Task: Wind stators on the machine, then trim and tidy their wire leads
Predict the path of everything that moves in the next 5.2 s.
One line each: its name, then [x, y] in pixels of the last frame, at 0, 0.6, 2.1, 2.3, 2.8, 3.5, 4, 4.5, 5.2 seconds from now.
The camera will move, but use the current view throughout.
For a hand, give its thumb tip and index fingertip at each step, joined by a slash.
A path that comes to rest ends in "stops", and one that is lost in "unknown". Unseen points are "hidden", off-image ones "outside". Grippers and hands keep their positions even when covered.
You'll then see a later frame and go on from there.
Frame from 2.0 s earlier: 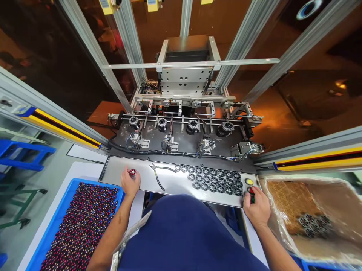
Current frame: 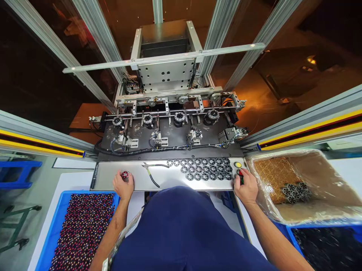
left hand: [129, 173]/[119, 167] [130, 173]/[118, 168] [129, 173]/[119, 168] [129, 173]/[119, 168] [129, 173]/[120, 169] [129, 174]/[120, 169] [129, 174]/[120, 169] [129, 174]/[120, 169] [112, 186]/[92, 184]
right hand: [237, 175]/[237, 168] [237, 175]/[237, 169] [236, 175]/[236, 169] [236, 175]/[236, 170] [235, 176]/[236, 168] [233, 182]/[234, 171] [234, 182]/[235, 172] [237, 180]/[235, 173] [118, 128]/[116, 127]

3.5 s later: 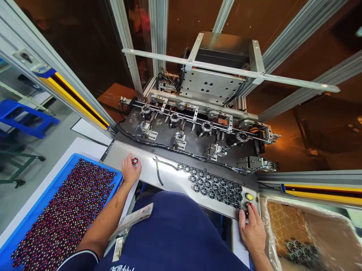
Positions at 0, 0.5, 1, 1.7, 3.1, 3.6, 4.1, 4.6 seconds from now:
left hand: [138, 161]/[132, 153] [139, 160]/[132, 153] [139, 160]/[132, 153] [123, 165]/[107, 156] [141, 120]/[148, 109] [141, 120]/[149, 110] [142, 114]/[148, 106] [167, 123]/[173, 115]
right hand: [240, 211]/[245, 201] [242, 211]/[245, 202] [246, 211]/[246, 203] [145, 115]/[144, 113] [149, 110]/[152, 111] [148, 105]/[151, 108] [174, 111]/[176, 111] [176, 122]/[175, 123]

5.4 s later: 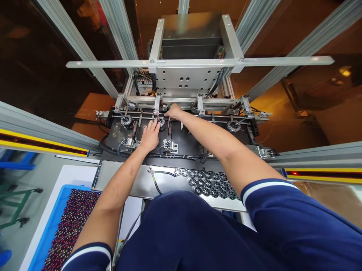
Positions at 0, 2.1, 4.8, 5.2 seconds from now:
left hand: [155, 135]/[160, 123] [193, 136]/[197, 123] [218, 136]/[240, 124] [218, 137]/[240, 124]
right hand: [161, 114]/[165, 113] [195, 115]/[198, 115] [245, 120]/[246, 121] [245, 120]/[246, 123]

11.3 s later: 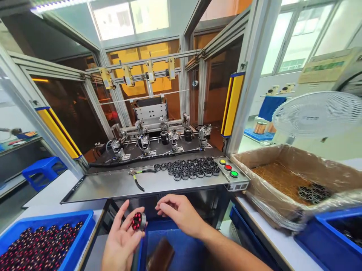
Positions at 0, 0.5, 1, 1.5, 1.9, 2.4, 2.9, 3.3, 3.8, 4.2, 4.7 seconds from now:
stator wound with red wire: [139, 221] [154, 257] [150, 240] [161, 245] [169, 239] [166, 229] [162, 233] [156, 235] [151, 261] [154, 265] outside
left hand: [140, 225]/[125, 199] [159, 260]/[137, 229] [154, 245]/[127, 229] [150, 262]/[154, 247] [139, 243]/[140, 247] [127, 241]/[123, 226] [164, 240]/[159, 220] [157, 238]/[152, 220] [156, 265]/[152, 245] outside/[153, 244] outside/[153, 255]
right hand: [159, 203]/[157, 208] [156, 262]/[167, 249] [169, 258]/[169, 239] [156, 249]/[158, 245] [165, 240]/[164, 237] [163, 232]/[163, 227] [157, 233]/[157, 229] [153, 237]/[153, 234] [155, 258]/[165, 268] [162, 257]/[170, 270] [162, 251]/[168, 267]

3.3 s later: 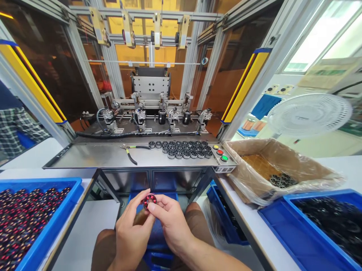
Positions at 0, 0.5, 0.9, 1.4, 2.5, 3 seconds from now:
stator wound with red wire: [149, 202] [145, 223] [145, 225] [145, 232] [142, 229] [145, 234]
left hand: [149, 204]/[146, 190] [148, 226]/[146, 210] [148, 230]/[145, 209] [147, 232]/[147, 218] [145, 228]/[143, 214] [146, 234]/[148, 220]
right hand: [148, 203]/[146, 201] [150, 220]/[157, 228] [156, 220]/[162, 230] [156, 215]/[160, 227] [152, 223]/[157, 232] [157, 222]/[160, 234]

